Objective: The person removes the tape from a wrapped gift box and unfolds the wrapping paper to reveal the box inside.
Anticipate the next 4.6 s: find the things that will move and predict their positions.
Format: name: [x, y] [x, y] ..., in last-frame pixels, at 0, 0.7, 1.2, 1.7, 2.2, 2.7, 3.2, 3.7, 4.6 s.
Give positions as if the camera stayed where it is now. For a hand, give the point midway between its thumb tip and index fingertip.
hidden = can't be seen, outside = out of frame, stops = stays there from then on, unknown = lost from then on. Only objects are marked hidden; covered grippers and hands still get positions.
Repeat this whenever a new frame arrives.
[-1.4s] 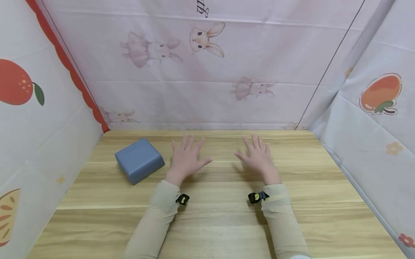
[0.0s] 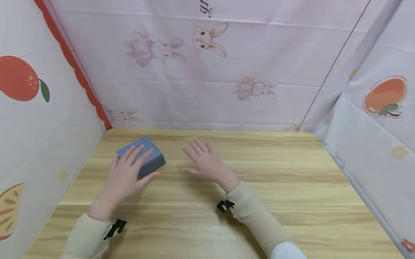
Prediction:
gift box wrapped in blue paper: [143, 158] [143, 158] [141, 158] [145, 158] [155, 156] [167, 156] [179, 156] [192, 156] [214, 161]
left hand: [153, 163] [132, 158] [130, 160] [135, 159] [145, 157] [157, 156] [169, 156] [182, 156] [204, 161]
right hand: [180, 158] [153, 158] [151, 157] [155, 156] [165, 155] [177, 156] [189, 157] [202, 159] [224, 168]

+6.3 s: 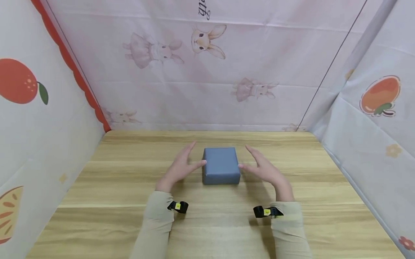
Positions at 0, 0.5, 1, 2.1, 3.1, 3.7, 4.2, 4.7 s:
gift box wrapped in blue paper: [220, 165] [220, 165] [220, 164] [221, 161] [229, 155] [222, 152] [222, 154] [224, 159]
left hand: [198, 150] [202, 156] [205, 162] [205, 156] [209, 157] [203, 151] [204, 151] [206, 153]
right hand: [239, 155] [236, 162] [232, 164] [232, 155] [242, 146] [238, 146] [236, 147] [236, 150]

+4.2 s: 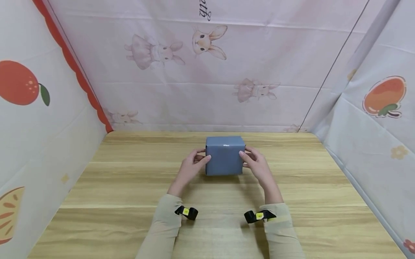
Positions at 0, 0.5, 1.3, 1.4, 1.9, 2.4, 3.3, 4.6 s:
gift box wrapped in blue paper: [224, 156] [226, 161] [223, 161] [223, 162] [223, 165] stops
left hand: [206, 153] [208, 155] [209, 159] [209, 159] [209, 160] [208, 160] [204, 165] [206, 167]
right hand: [238, 149] [238, 152] [232, 158] [232, 158] [232, 160] [235, 159] [241, 146] [220, 151]

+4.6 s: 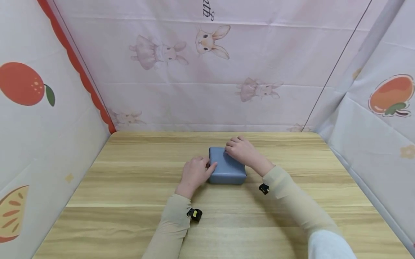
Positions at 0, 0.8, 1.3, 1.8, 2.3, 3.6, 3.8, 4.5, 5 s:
right hand: [223, 150] [223, 149] [223, 148] [222, 144] [223, 143] [233, 149] [235, 150] [237, 155] [237, 156]

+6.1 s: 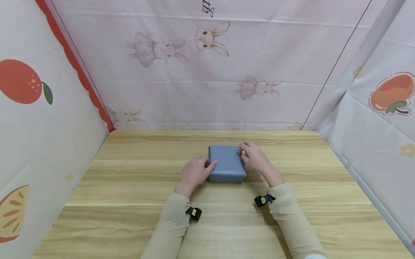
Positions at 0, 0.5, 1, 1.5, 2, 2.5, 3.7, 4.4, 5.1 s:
right hand: [238, 154] [237, 156] [236, 156] [237, 156] [237, 158] [239, 159] [248, 158] [238, 159] [237, 159]

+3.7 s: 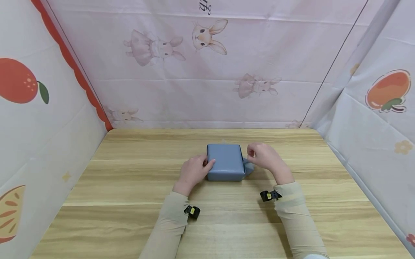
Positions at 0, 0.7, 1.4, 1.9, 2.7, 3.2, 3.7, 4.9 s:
left hand: [207, 164] [206, 162] [207, 160] [205, 157] [199, 157] [204, 157] [195, 157] [205, 145]
right hand: [246, 156] [237, 157] [235, 157] [235, 158] [235, 158] [235, 158] [235, 158] [233, 146]

